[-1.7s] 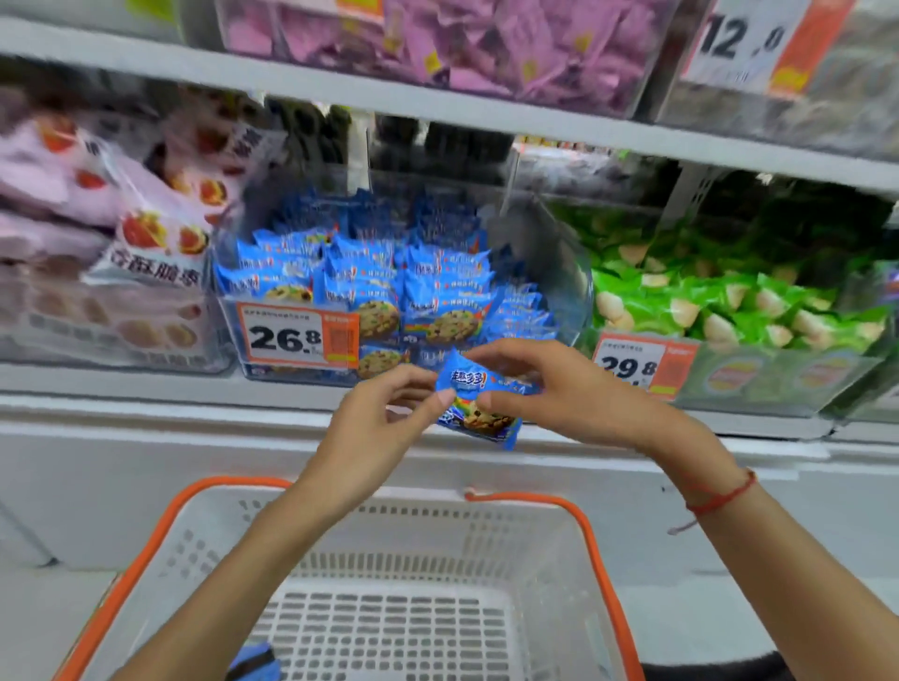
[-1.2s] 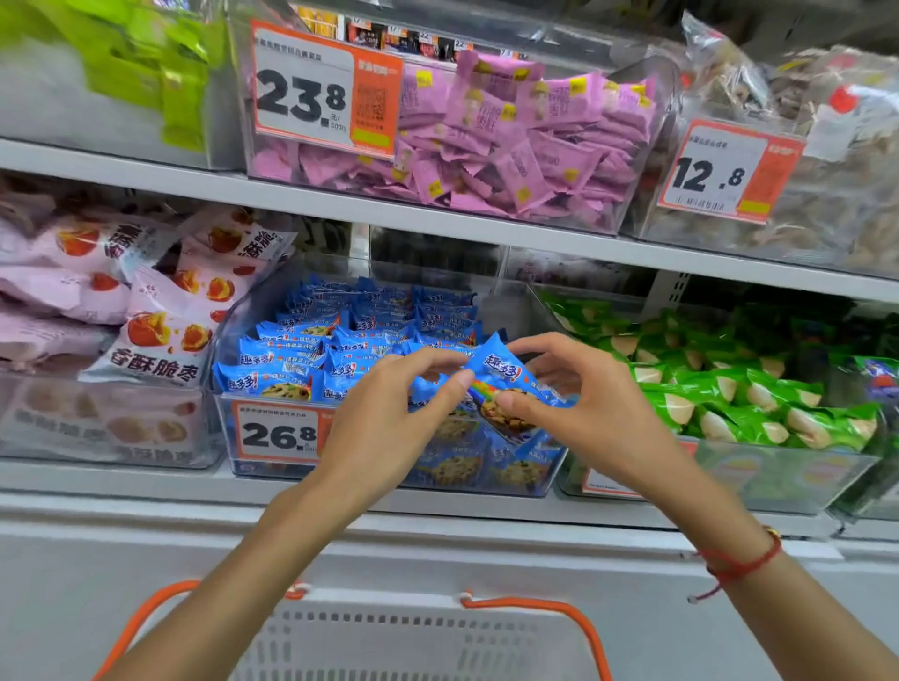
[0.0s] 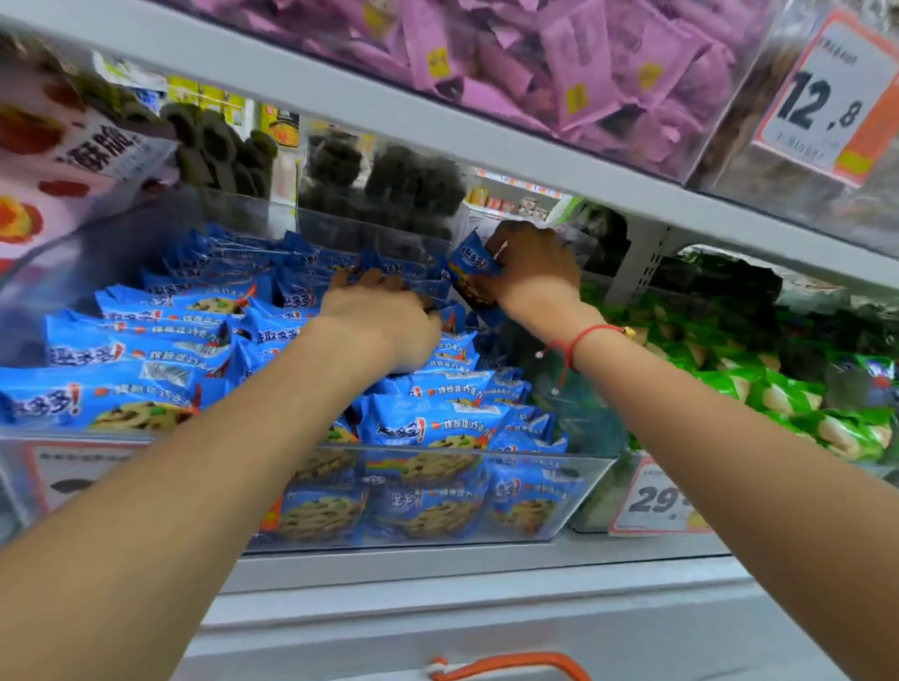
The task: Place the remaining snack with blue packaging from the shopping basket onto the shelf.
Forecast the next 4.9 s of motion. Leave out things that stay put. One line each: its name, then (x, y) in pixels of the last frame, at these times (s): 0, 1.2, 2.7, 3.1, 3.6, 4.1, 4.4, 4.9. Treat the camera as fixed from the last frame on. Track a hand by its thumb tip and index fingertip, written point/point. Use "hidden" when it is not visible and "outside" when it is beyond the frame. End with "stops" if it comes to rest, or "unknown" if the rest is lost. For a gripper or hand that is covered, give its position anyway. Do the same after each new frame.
blue cookie packet: (473, 271) (462, 307) (480, 311) stops
blue cookie packet: outside outside outside outside outside outside outside (549, 572)
left hand: (438, 307)/(431, 298) (436, 305)/(432, 295) (405, 540)/(406, 540) outside outside outside outside (537, 600)/(511, 558)
right hand: (473, 271)/(488, 250) (499, 321)/(450, 284) (464, 620)/(444, 612) outside outside outside outside (544, 554)/(538, 490)

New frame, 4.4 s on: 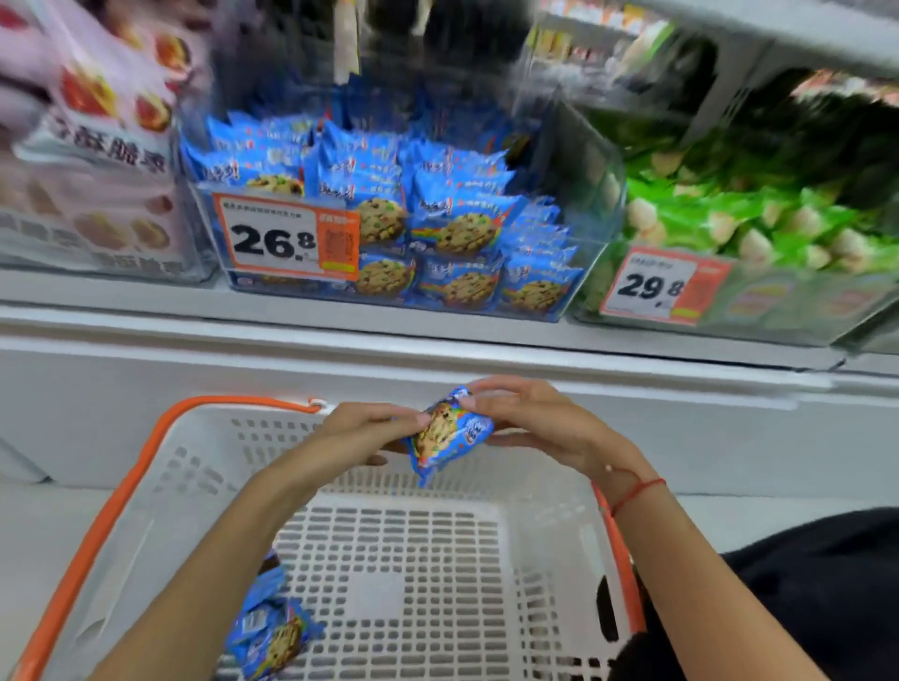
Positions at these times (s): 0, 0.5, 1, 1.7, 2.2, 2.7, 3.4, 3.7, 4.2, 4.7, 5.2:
blue cookie packet: (447, 433) (519, 266) (545, 109) (523, 125) (526, 137) (529, 151) stops
blue cookie packet: (281, 642) (281, 642) (281, 642) (281, 642) (281, 642) (281, 642) (281, 642) (281, 642) (282, 673) (408, 482) (461, 349)
left hand: (428, 418)/(437, 422) (511, 289)/(504, 282) (460, 141)/(449, 123) (462, 134)/(458, 122) (461, 136)/(456, 128) (473, 137)/(452, 140) (301, 429)/(312, 421) (254, 608)/(264, 594) (269, 646)/(289, 618) (393, 482)/(388, 487) (422, 335)/(435, 334)
right hand: (456, 406)/(453, 397) (522, 271)/(526, 238) (548, 116)/(559, 78) (533, 134)/(520, 117) (520, 171)/(496, 133) (542, 165)/(519, 127) (374, 478)/(359, 475) (335, 618)/(334, 583) (323, 659)/(324, 659) (424, 484)/(423, 469) (496, 330)/(492, 338)

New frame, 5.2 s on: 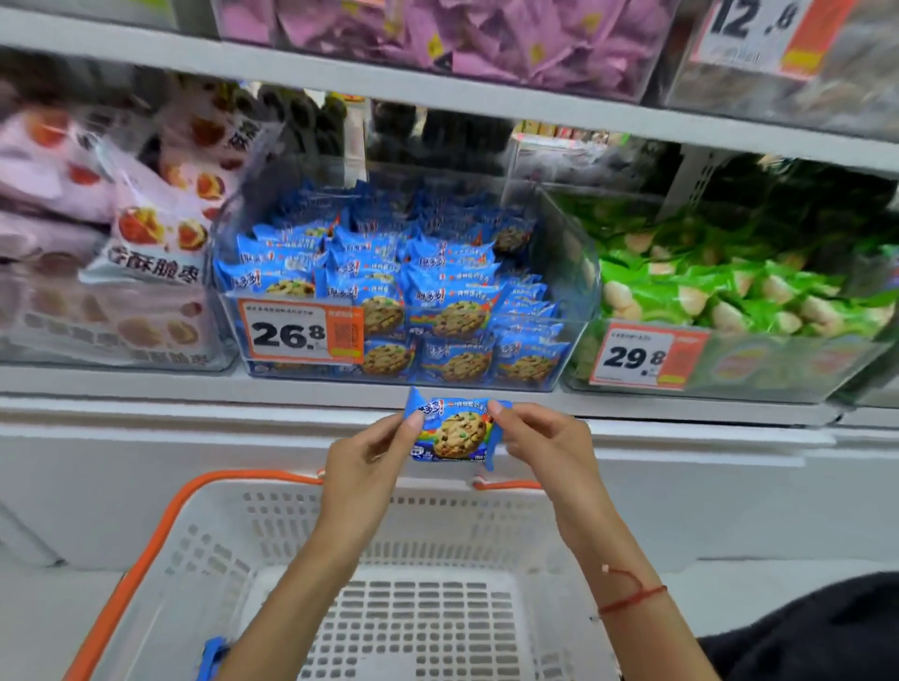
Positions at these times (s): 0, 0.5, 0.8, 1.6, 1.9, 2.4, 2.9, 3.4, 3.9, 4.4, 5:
blue cookie packet: (455, 431) (519, 265) (524, 226) (505, 226) (509, 230) (516, 242) (516, 242) (516, 242) (516, 242) (516, 242) hidden
blue cookie packet: (259, 657) (259, 657) (259, 657) (259, 657) (259, 657) (259, 657) (264, 655) (274, 672) (373, 575) (465, 448) (526, 219)
left hand: (421, 415)/(433, 414) (472, 234)/(474, 229) (450, 240)/(442, 225) (449, 236)/(450, 226) (458, 238)/(448, 232) (378, 331)/(378, 324) (248, 672)/(259, 624) (266, 666)/(267, 639) (352, 517)/(360, 542) (433, 428)/(432, 443) (452, 261)/(451, 242)
right hand: (491, 406)/(487, 413) (505, 292)/(513, 266) (519, 227)/(529, 192) (517, 228)/(504, 215) (521, 245)/(504, 212) (425, 394)/(430, 374) (326, 680)/(330, 638) outside/(286, 646) (372, 591)/(378, 570) (461, 452)/(462, 428) (532, 209)/(545, 179)

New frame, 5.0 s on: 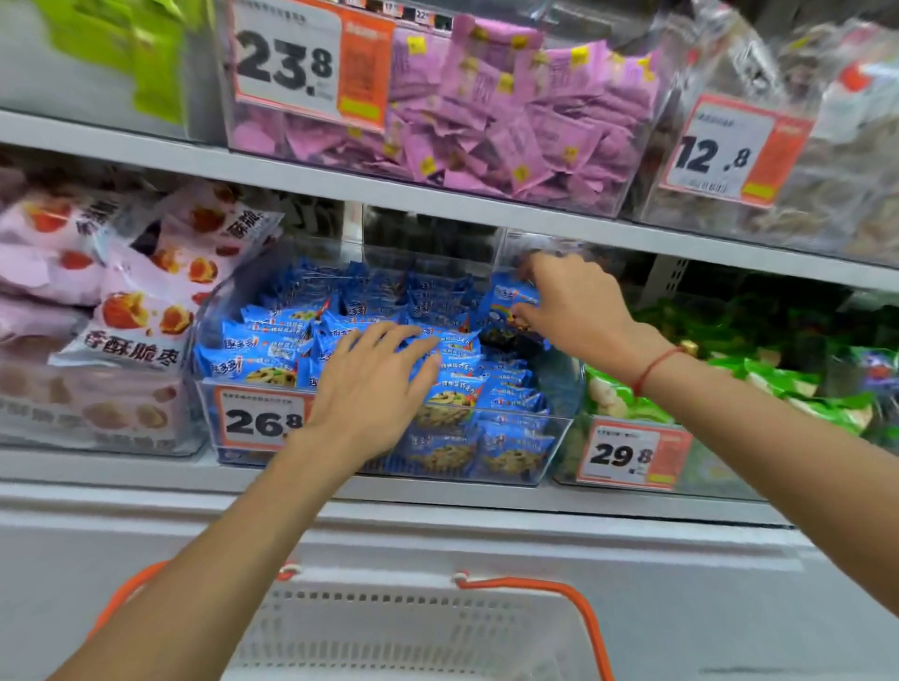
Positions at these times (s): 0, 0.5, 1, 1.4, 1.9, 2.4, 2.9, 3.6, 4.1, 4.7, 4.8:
blue cookie packet: (511, 312) (493, 329) (505, 341) (505, 341) (505, 341) (505, 341) (505, 341) (505, 341) hidden hidden hidden
blue cookie packet: outside outside outside outside outside outside outside (455, 461) (510, 329) (504, 357) (503, 352)
left hand: (438, 352)/(438, 329) (435, 357)/(439, 332) (437, 350)/(444, 320) (263, 609)/(283, 599) outside outside (361, 670)/(368, 625) (407, 425)/(420, 460) (432, 359)/(432, 335) stops
right hand: (518, 302)/(530, 274) (491, 337)/(483, 312) (503, 367)/(494, 334) (365, 624)/(342, 614) outside outside (372, 627)/(368, 675) (457, 448)/(450, 425) (505, 325)/(509, 298) (493, 343)/(484, 319) (499, 342)/(486, 314)

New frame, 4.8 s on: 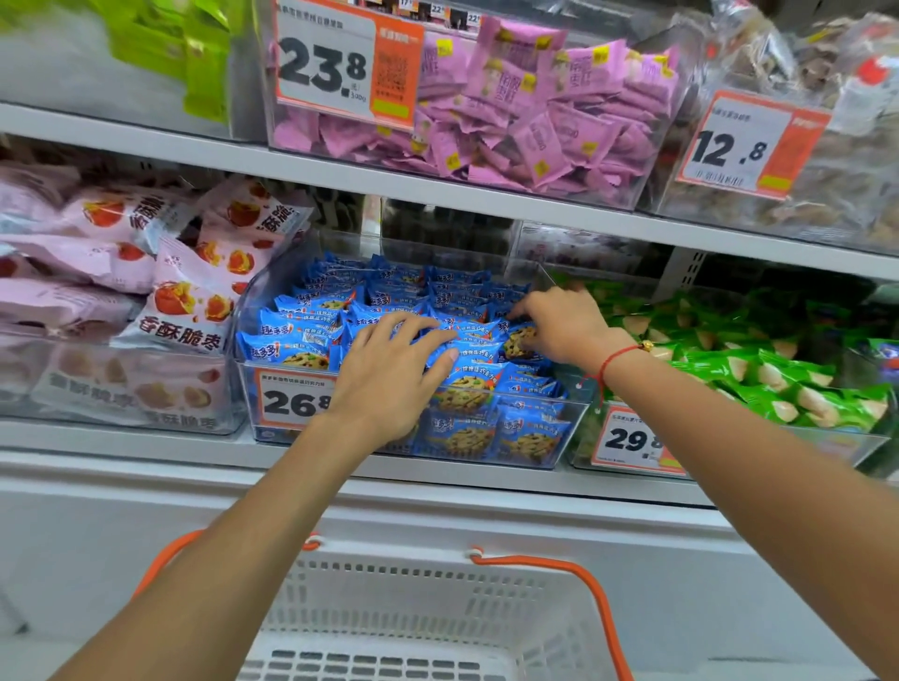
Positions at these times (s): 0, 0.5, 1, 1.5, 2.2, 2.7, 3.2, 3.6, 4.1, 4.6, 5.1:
blue cookie packet: hidden hidden outside outside (369, 605) (492, 436) (523, 337) (523, 355) (532, 356) stops
left hand: (451, 348)/(453, 325) (387, 382)/(402, 362) outside outside (359, 553)/(364, 588) (460, 386)/(461, 383) (446, 359)/(449, 345) (444, 358)/(447, 344) (386, 378)/(388, 373) outside outside
right hand: (517, 331)/(504, 305) (473, 427)/(477, 419) outside outside (383, 607)/(368, 584) (488, 437)/(483, 406) (524, 336)/(527, 305) (519, 348)/(516, 321) (531, 345)/(531, 325) outside outside

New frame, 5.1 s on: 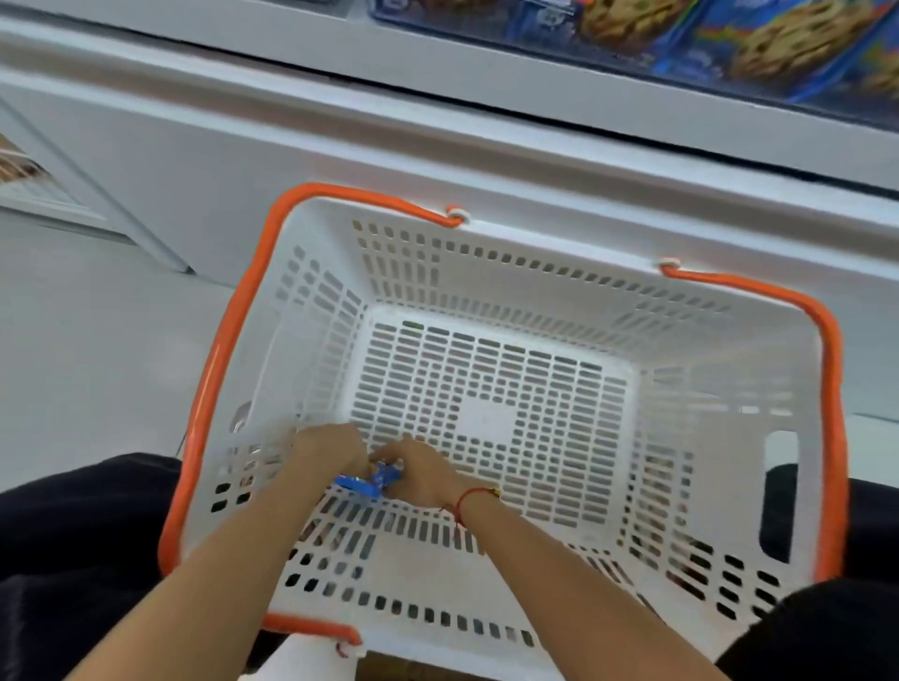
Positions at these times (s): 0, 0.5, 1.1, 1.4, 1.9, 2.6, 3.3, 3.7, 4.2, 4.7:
blue cookie packet: (368, 480) (497, 404) (891, 243) outside outside outside outside outside outside outside
left hand: (355, 464)/(338, 468) (504, 388)/(469, 406) (809, 154)/(799, 167) outside outside outside outside outside outside outside
right hand: (386, 485)/(372, 458) (512, 375)/(504, 402) (851, 210)/(783, 194) outside outside outside outside outside outside outside

